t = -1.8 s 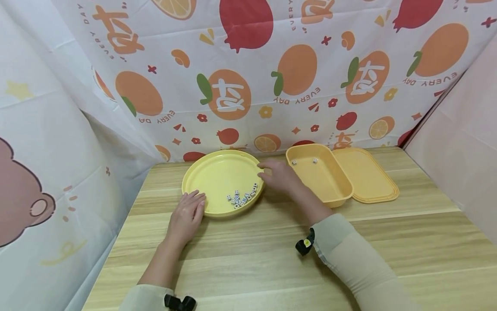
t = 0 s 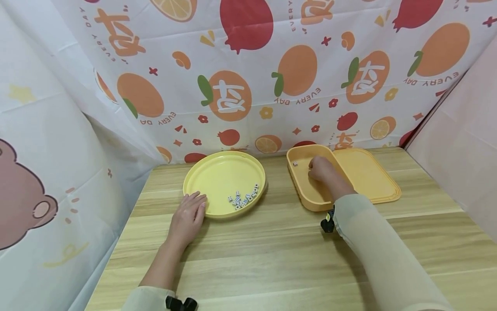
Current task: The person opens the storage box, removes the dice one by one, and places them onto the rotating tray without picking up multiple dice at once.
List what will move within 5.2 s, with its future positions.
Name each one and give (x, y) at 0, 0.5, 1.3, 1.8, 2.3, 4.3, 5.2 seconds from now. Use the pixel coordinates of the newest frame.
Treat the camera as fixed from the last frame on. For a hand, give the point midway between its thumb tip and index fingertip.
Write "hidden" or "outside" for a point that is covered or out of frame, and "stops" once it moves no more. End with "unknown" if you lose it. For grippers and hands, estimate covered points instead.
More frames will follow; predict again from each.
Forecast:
small white die: hidden hidden (271, 154) (243, 177) hidden (238, 186) (238, 186)
right hand: (298, 173) (297, 171) (257, 155) (228, 178) (226, 182) (282, 172) (284, 174)

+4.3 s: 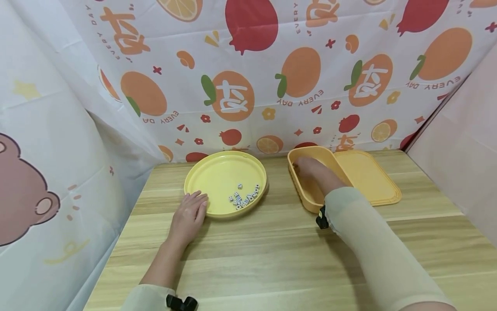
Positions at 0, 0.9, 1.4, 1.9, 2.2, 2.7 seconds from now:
small white die: hidden hidden (289, 151) (252, 177) (243, 182) (244, 194)
right hand: (284, 173) (285, 175) (274, 154) (238, 177) (229, 183) unknown

